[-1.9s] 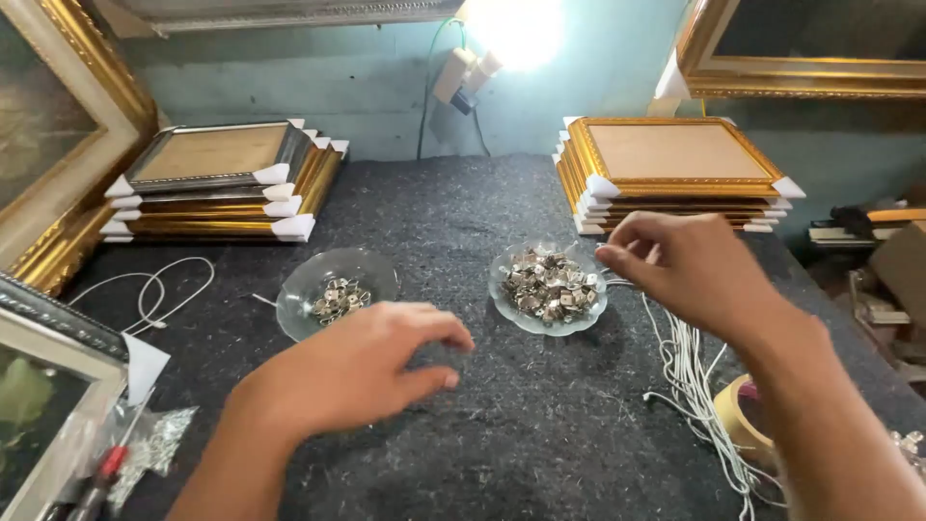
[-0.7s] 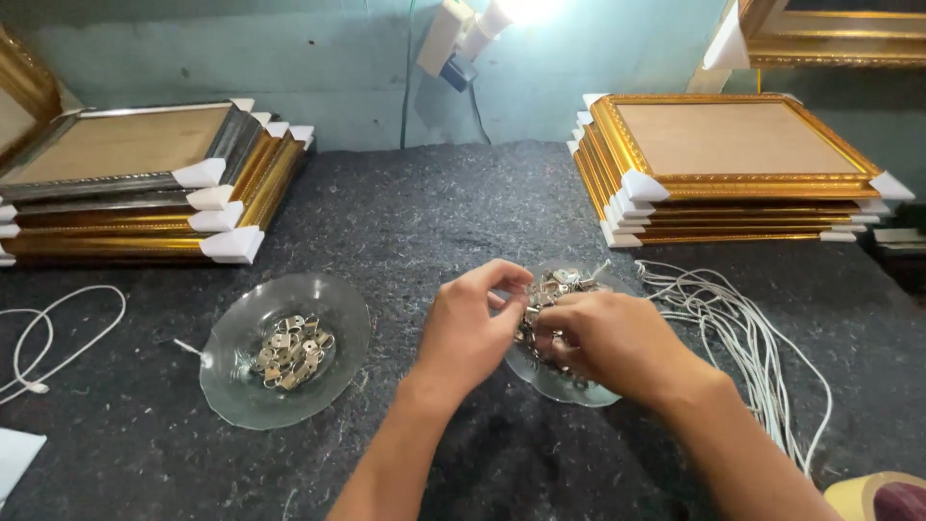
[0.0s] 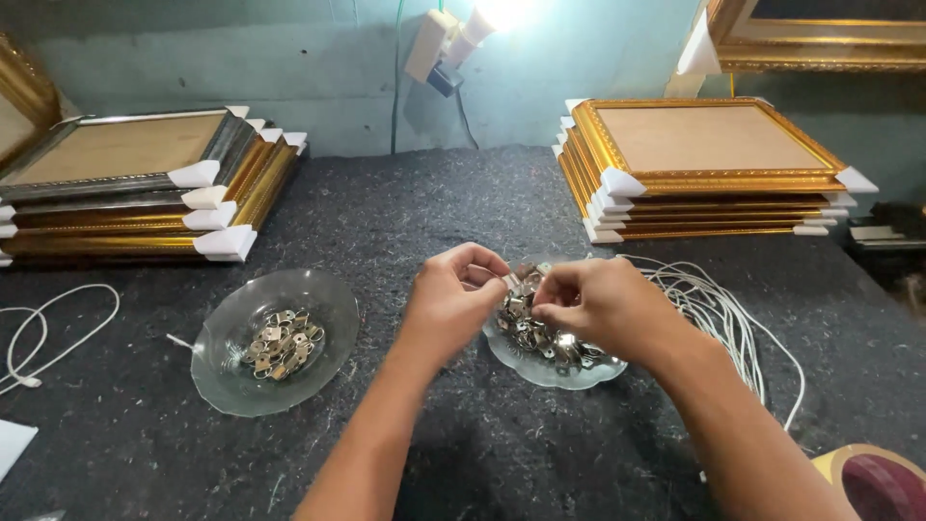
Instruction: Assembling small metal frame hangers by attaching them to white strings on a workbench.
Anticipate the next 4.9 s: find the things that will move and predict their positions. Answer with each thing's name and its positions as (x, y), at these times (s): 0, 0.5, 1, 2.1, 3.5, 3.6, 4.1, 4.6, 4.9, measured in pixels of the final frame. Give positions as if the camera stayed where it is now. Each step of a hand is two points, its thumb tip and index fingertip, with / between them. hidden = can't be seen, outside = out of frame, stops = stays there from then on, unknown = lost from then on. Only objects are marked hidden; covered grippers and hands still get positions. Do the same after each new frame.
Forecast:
small silver metal frame hanger: (512, 281) (516, 262) (514, 259) (519, 260) (519, 257) (518, 256) (523, 258) (529, 259) (522, 262)
left hand: (502, 290)/(506, 277) (498, 272)/(506, 257) (496, 269)/(506, 249) (500, 266)/(506, 246) (496, 263)/(505, 247) (496, 262)/(503, 245) (498, 265)/(507, 248) (506, 260)/(515, 245) (504, 260)/(507, 246)
right hand: (540, 317)/(546, 316) (526, 343)/(532, 338) (539, 344)/(535, 338) (552, 252)/(552, 244) (558, 247)/(546, 239) (553, 247)/(544, 243) (545, 255)/(541, 247) (530, 264)/(527, 254) (537, 277)/(530, 233)

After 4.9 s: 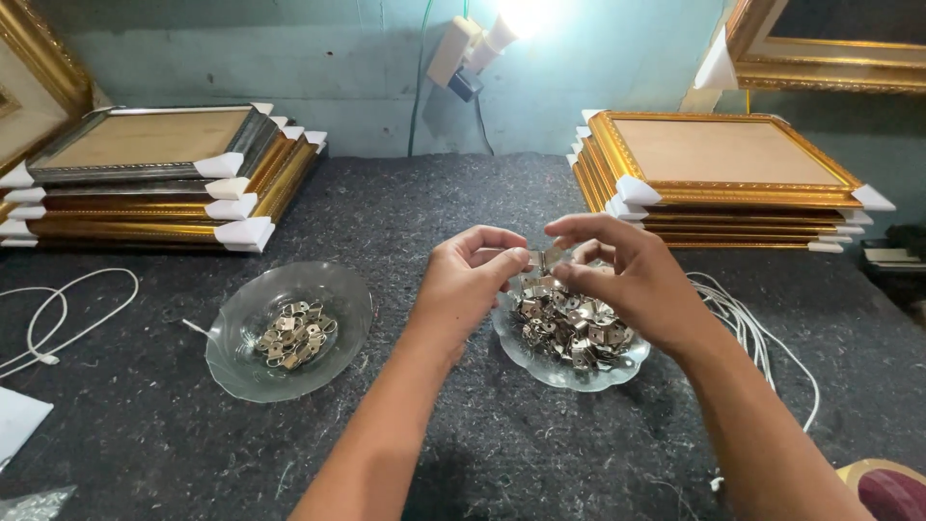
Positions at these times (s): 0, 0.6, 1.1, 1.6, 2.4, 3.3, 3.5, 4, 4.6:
small silver metal frame hanger: (541, 260) (545, 237) (552, 234) (554, 238) (554, 242) (548, 246) (540, 244) stops
left hand: (524, 257)/(527, 244) (545, 255)/(537, 229) (551, 245)/(544, 234) (551, 245)/(545, 238) (547, 242)/(546, 237) (537, 254)/(539, 257) (528, 254)/(530, 260) (540, 259)/(522, 290) (528, 253)/(536, 263)
right hand: (556, 275)/(550, 232) (551, 255)/(551, 236) (545, 267)/(554, 219) (553, 254)/(559, 230) (560, 228)/(556, 234) (556, 240)/(560, 240) (549, 247)/(554, 247) (543, 241)/(552, 248) (549, 232)/(541, 246)

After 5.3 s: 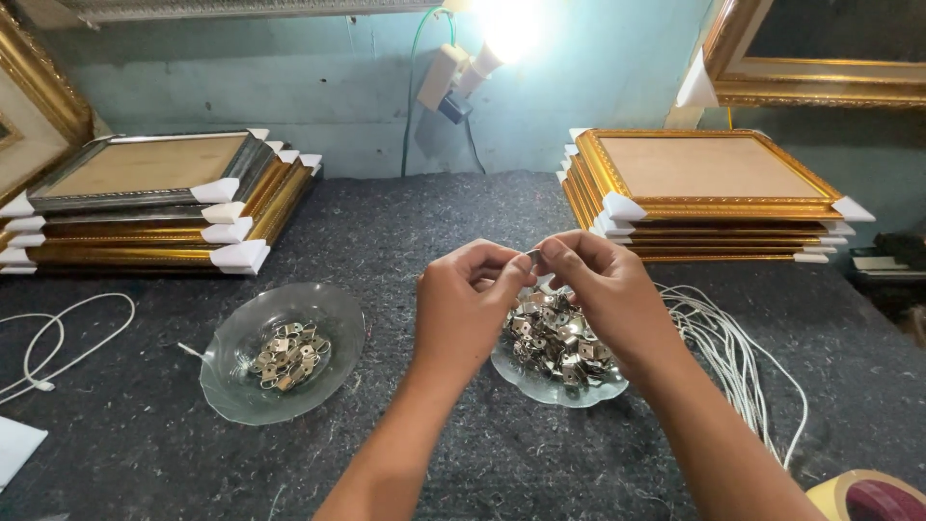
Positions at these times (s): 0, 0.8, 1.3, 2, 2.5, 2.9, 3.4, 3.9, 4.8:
left hand: (531, 263)/(530, 261) (527, 265)/(528, 265) (517, 254)/(516, 251) (527, 270)/(535, 248) (532, 269)/(532, 252) (520, 265)/(521, 276) (517, 279)/(507, 306) (516, 287)/(511, 313) (510, 261)/(515, 264)
right hand: (543, 242)/(534, 258) (544, 248)/(524, 266) (590, 218)/(554, 234) (552, 256)/(549, 245) (542, 258)/(539, 239) (534, 256)/(533, 264) (528, 265)/(529, 269) (524, 274)/(531, 277) (535, 259)/(526, 269)

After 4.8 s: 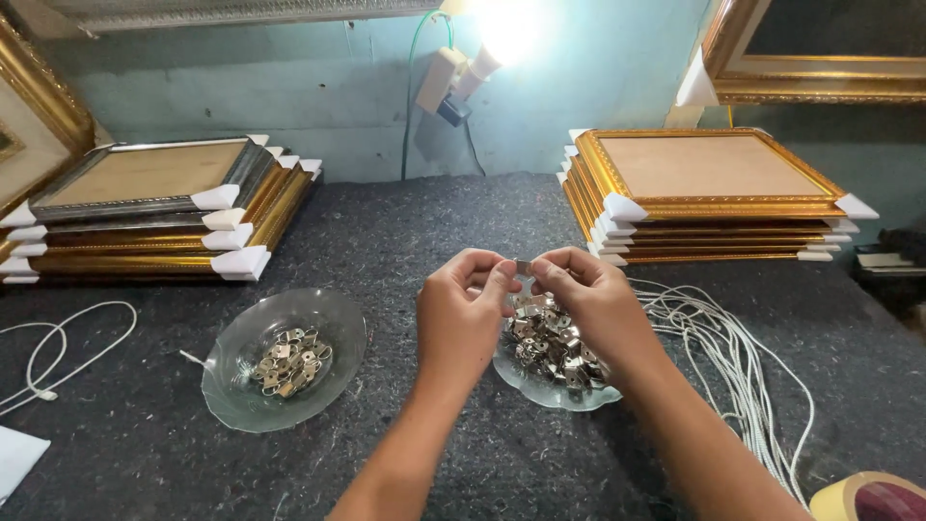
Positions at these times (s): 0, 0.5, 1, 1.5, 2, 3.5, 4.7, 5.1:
small silver metal frame hanger: (522, 268) (436, 257) (225, 325) hidden hidden hidden hidden hidden
left hand: (510, 265)/(515, 268) (427, 254)/(428, 259) (212, 314)/(207, 320) (126, 255)/(167, 250) (491, 272)/(495, 263) (484, 258)/(485, 263) (521, 267)/(512, 249) (516, 270)/(511, 252)
right hand: (535, 263)/(526, 272) (574, 238)/(552, 253) (585, 225)/(570, 244) (597, 217)/(589, 231) (587, 247)/(594, 261) (533, 353)/(522, 347) (574, 243)/(549, 240) (549, 260)/(537, 244)

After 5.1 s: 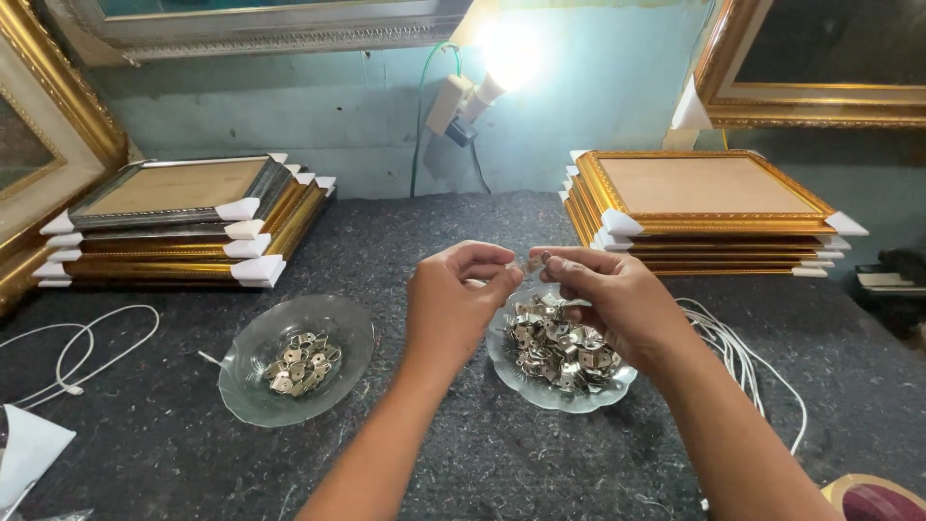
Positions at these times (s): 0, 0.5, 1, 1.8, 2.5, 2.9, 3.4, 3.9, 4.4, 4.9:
left hand: (515, 277)/(511, 261) (512, 278)/(510, 265) (519, 282)/(514, 262) (526, 264)/(516, 247) (517, 267)/(521, 245) (526, 267)/(513, 251) (529, 261)/(518, 247) (535, 259)/(521, 247) (525, 272)/(524, 264) (524, 279)/(523, 275)
right hand: (546, 267)/(535, 254) (543, 270)/(528, 253) (543, 269)/(533, 253) (540, 257)/(538, 239) (541, 265)/(542, 229) (532, 259)/(534, 247) (528, 260)/(529, 240) (536, 249)/(534, 251) stops

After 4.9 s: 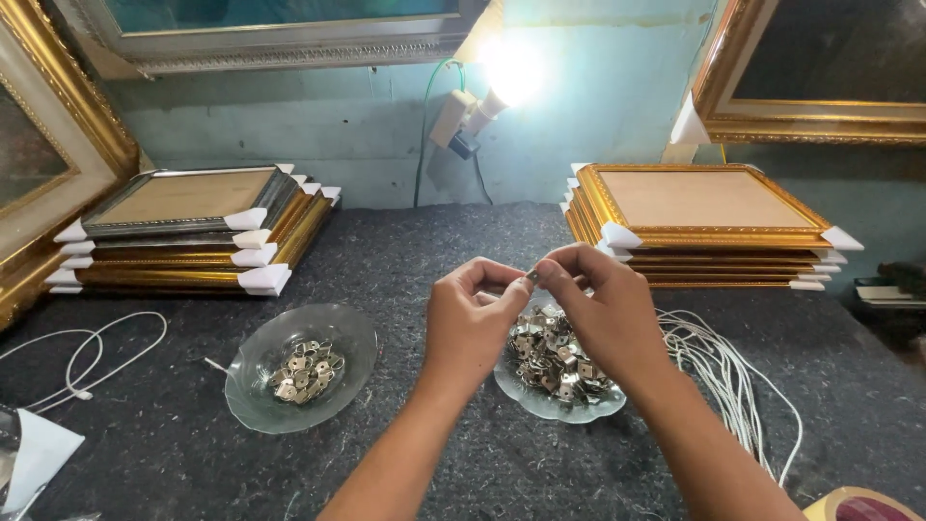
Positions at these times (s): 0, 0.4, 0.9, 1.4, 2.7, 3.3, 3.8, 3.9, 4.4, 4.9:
left hand: (525, 291)/(524, 286) (525, 294)/(527, 291) (520, 278)/(520, 272) (510, 277)/(516, 273) (532, 276)/(531, 269) (515, 270)/(518, 260) (535, 276)/(530, 265) (534, 273)/(529, 265) (536, 278)/(537, 271) (535, 272)/(539, 267)
right hand: (541, 263)/(541, 266) (539, 271)/(545, 279) (531, 275)/(531, 271) (530, 281)/(521, 281) (546, 258)/(541, 264) (539, 267)/(534, 255) (544, 262)/(537, 267) (542, 260)/(540, 264) (547, 258)/(528, 276) (554, 260)/(534, 265)

